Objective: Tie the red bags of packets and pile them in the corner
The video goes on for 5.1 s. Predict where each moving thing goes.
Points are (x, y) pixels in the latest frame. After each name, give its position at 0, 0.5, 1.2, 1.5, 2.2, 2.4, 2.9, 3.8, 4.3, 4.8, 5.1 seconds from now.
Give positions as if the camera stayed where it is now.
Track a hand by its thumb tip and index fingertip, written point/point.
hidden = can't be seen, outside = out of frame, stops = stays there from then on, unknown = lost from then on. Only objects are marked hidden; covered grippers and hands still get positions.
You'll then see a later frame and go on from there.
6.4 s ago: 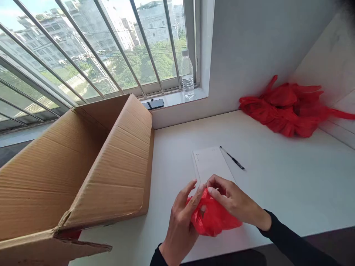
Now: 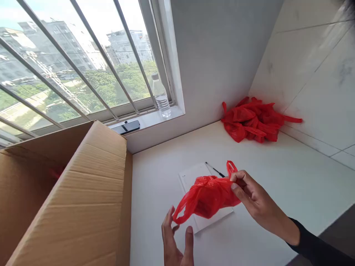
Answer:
red plastic bag of packets: (208, 197) (209, 244) (206, 246) (205, 248) (210, 250) (209, 249) (215, 244) (214, 248) (211, 252) (209, 258) (214, 259)
left hand: (187, 224)/(175, 209) (194, 250)/(195, 239) (191, 259)/(197, 239) (188, 258)/(195, 243) (195, 250)/(200, 237) (192, 254)/(195, 235) (203, 265)/(210, 254) outside/(188, 242) (197, 259)/(203, 239) (192, 263)/(193, 245) (202, 254)/(203, 236)
right hand: (231, 184)/(232, 188) (228, 226)/(220, 211) (221, 228)/(214, 230) (225, 230)/(219, 232) (227, 235)/(224, 239) (226, 234)/(219, 229) (230, 214)/(226, 207) (235, 203)/(231, 194) (226, 229)/(226, 235) (229, 228)/(228, 233) (219, 236)/(219, 234)

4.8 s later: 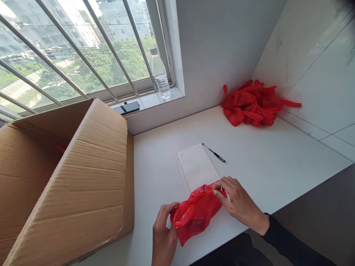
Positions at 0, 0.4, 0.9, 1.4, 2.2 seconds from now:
left hand: (183, 216)/(184, 204) (191, 209)/(193, 198) (184, 204)/(187, 202) unknown
right hand: (215, 192)/(214, 196) (206, 198)/(206, 196) (210, 195)/(210, 199) (215, 190)/(214, 194) (224, 189)/(218, 188)

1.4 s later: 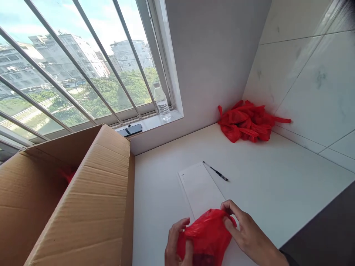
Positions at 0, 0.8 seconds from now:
right hand: (222, 214)/(222, 220) (231, 214)/(225, 212)

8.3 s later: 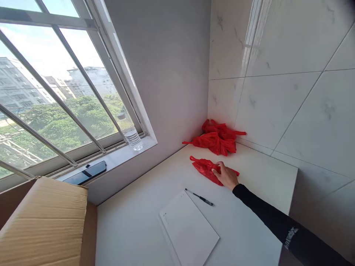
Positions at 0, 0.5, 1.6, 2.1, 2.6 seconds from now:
red plastic bag of packets: (210, 171) (203, 248) outside outside outside
right hand: (212, 168)/(215, 167) (221, 230)/(218, 231) outside outside outside

